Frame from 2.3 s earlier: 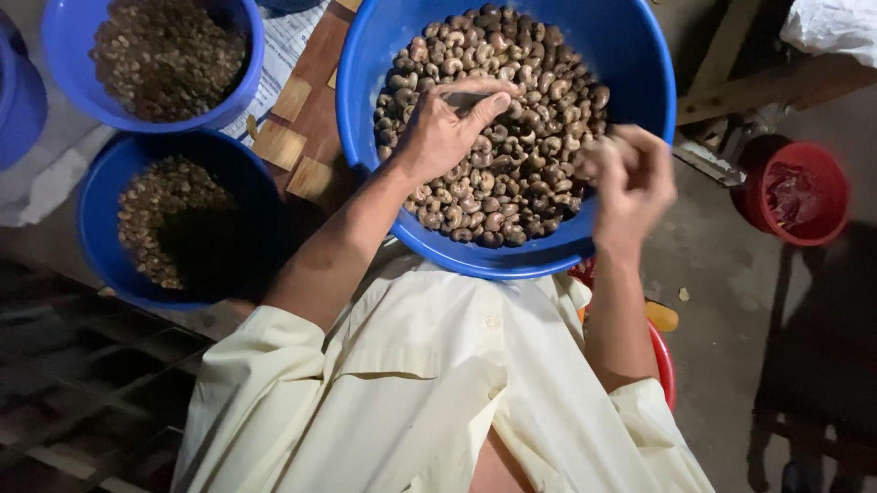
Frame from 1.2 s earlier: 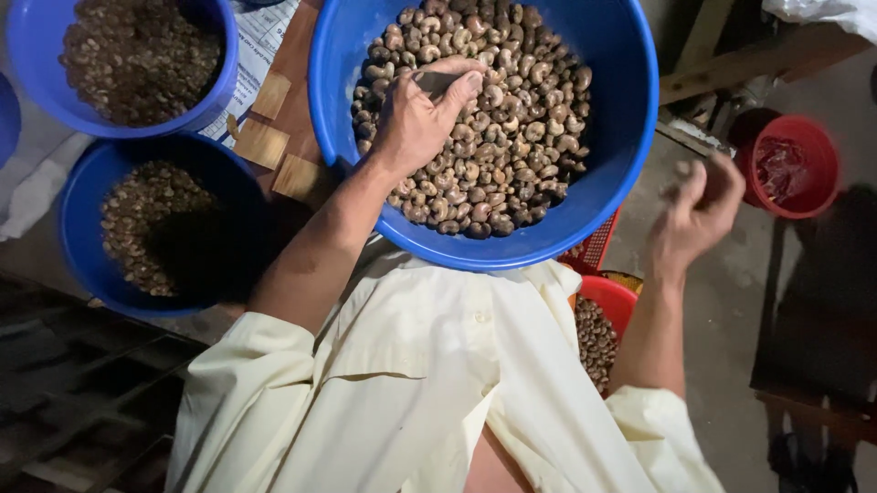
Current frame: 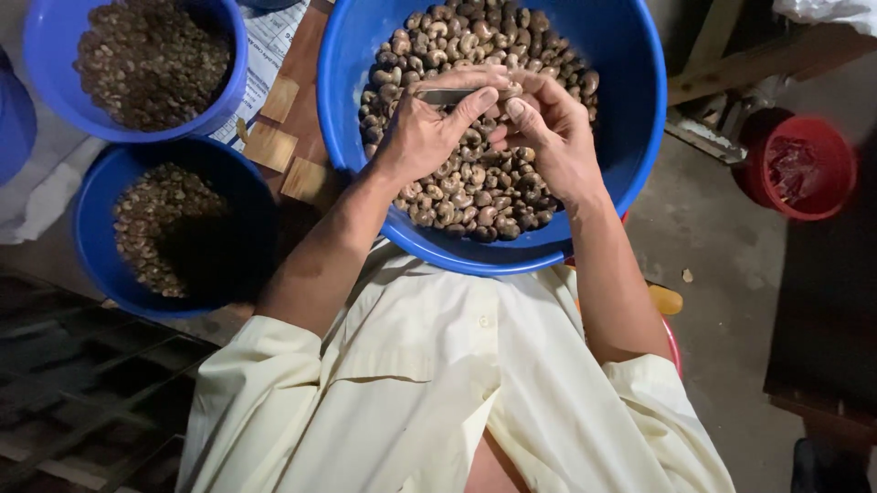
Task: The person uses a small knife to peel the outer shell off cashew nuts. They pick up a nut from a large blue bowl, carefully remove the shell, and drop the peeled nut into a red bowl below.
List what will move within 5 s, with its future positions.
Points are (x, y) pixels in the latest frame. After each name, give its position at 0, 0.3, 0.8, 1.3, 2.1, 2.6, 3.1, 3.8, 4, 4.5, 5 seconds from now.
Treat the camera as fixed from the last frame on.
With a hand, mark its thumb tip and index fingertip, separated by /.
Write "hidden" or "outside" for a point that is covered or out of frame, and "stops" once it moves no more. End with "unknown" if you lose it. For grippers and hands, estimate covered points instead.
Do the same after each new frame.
right hand: (510, 101)/(500, 76) (503, 111)/(506, 72) (501, 115)/(517, 74) (510, 113)/(512, 68) (495, 116)/(509, 77) (503, 118)/(507, 80) (504, 116)/(510, 84) (505, 117)/(515, 82) stops

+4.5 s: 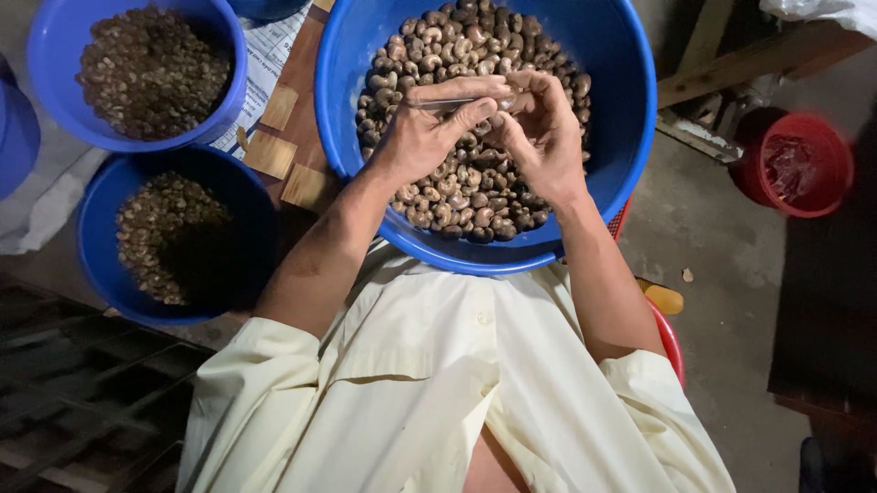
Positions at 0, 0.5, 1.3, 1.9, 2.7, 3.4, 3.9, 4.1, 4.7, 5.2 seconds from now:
cashew nut: (506, 103) (506, 99) (502, 104) (667, 156) hidden hidden hidden hidden hidden hidden
left hand: (492, 107)/(509, 91) (492, 103)/(509, 87) (489, 100)/(500, 86) (477, 93)/(486, 83) (479, 93)/(484, 75) (474, 92)/(477, 72) (484, 88)/(488, 76) (483, 89)/(488, 76) (489, 97)/(502, 78) (487, 85)/(498, 69)
right hand: (498, 115)/(508, 84) (499, 112)/(512, 81) (495, 120)/(506, 80) (657, 163)/(688, 149) (635, 269)/(652, 260) (502, 109)/(499, 90) (493, 122)/(486, 97) (494, 124)/(484, 102) (498, 80)/(489, 78) (506, 80)/(488, 59)

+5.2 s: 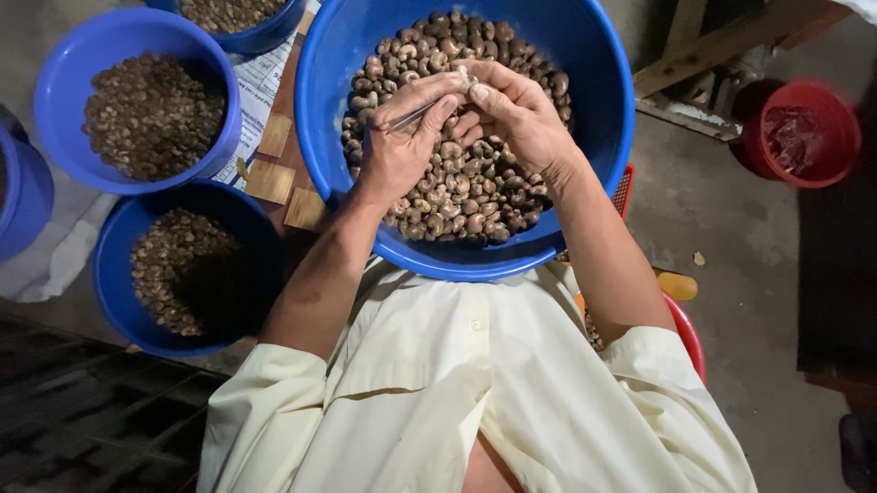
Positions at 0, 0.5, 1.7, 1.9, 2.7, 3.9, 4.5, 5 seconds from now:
small metal knife: (414, 115) (406, 108) (400, 106) (407, 107) (404, 105) (398, 103) (404, 106) (405, 107)
right hand: (473, 92)/(454, 73) (469, 100)/(457, 75) (462, 106)/(445, 73) (472, 95)/(452, 67) (466, 106)/(449, 75) (458, 106)/(443, 80) (455, 110)/(452, 84) (461, 108)/(459, 76)

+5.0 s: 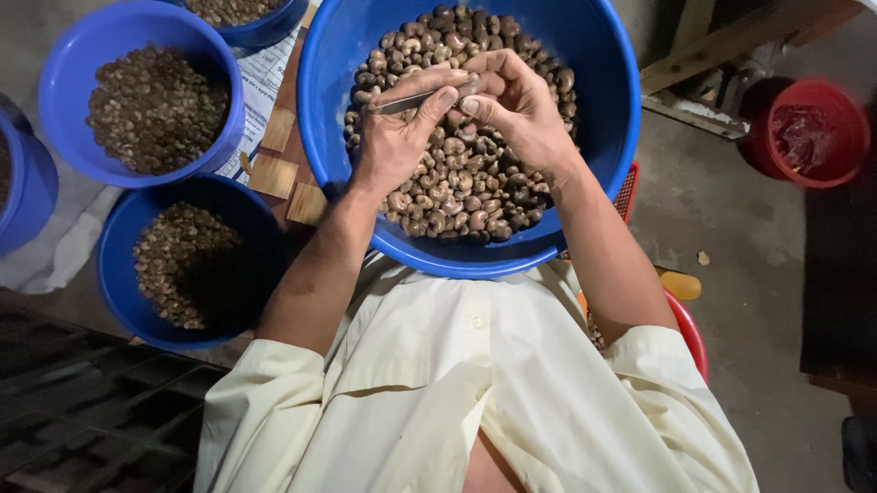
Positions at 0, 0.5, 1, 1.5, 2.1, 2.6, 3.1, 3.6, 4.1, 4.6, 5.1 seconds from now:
small metal knife: (410, 101) (409, 102) (409, 102) (408, 101) (413, 107) (428, 112) (426, 118) (424, 110) (415, 109) (400, 97) (404, 93)
cashew nut: (469, 88) (474, 84) (482, 70) (478, 78) (589, 136) hidden hidden hidden hidden hidden hidden
cashew nut: hidden hidden hidden hidden hidden hidden hidden hidden (502, 96) (465, 62) (470, 68)
left hand: (451, 96)/(461, 76) (451, 95)/(463, 73) (456, 98)/(468, 77) (453, 95)/(465, 75) (450, 94)/(455, 77) (458, 99)/(463, 82) (457, 101)/(464, 89) (456, 100)/(459, 83) (457, 99)/(466, 83) (442, 79)/(455, 68) (447, 80)/(461, 65)
right hand: (467, 102)/(464, 70) (469, 102)/(474, 72) (480, 87)/(472, 53) (478, 92)/(461, 52) (587, 142)/(603, 123) (604, 273)/(610, 273) (673, 184)/(678, 170) (559, 142)/(555, 131) (494, 105)/(499, 94) (466, 77)/(461, 46) (467, 84)/(466, 60)

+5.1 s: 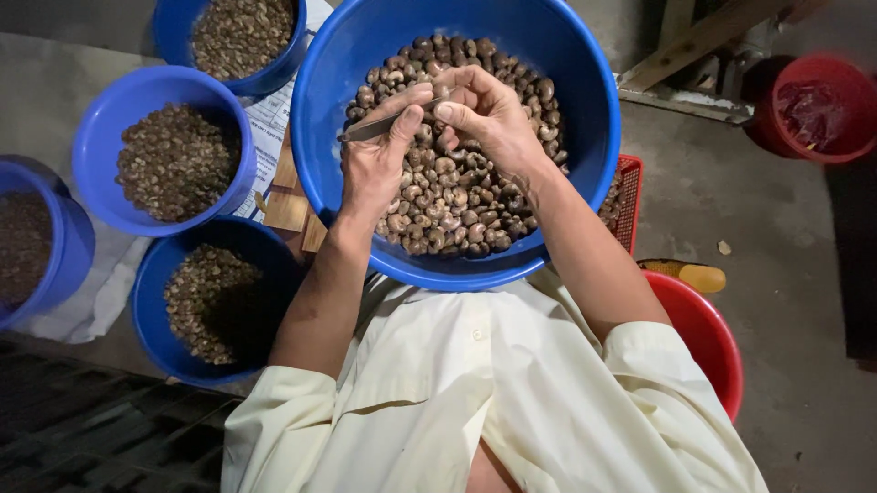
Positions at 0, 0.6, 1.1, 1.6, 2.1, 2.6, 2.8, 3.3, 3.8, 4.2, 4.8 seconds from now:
cashew nut: (440, 95) (429, 107) (430, 101) (439, 93) (440, 100) (443, 109) (442, 107) (440, 104) (437, 114) (436, 118) (431, 119)
right hand: (438, 110)/(437, 87) (429, 117)/(428, 91) (430, 114)/(433, 91) (441, 105)/(432, 76) (426, 119)/(426, 76) (439, 121)/(419, 83) (442, 116)/(420, 80) (445, 111)/(421, 81) (430, 123)/(418, 91) stops

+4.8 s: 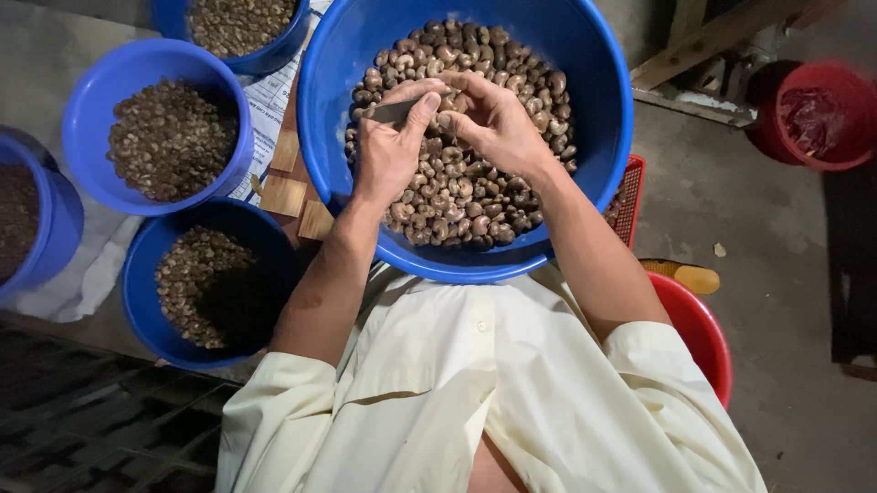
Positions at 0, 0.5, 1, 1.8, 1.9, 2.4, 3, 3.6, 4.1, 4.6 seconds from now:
cashew nut: (445, 105) (447, 115) (448, 102) (446, 100) (446, 102) (450, 96) (609, 127) hidden hidden hidden
right hand: (442, 116)/(434, 81) (438, 127)/(433, 108) (441, 112)/(445, 96) (440, 113)/(435, 88) (441, 113)/(434, 87) (441, 108)/(438, 83) (610, 119)/(630, 97) (617, 293)/(631, 291) (542, 125)/(534, 98) (457, 154)/(436, 124)

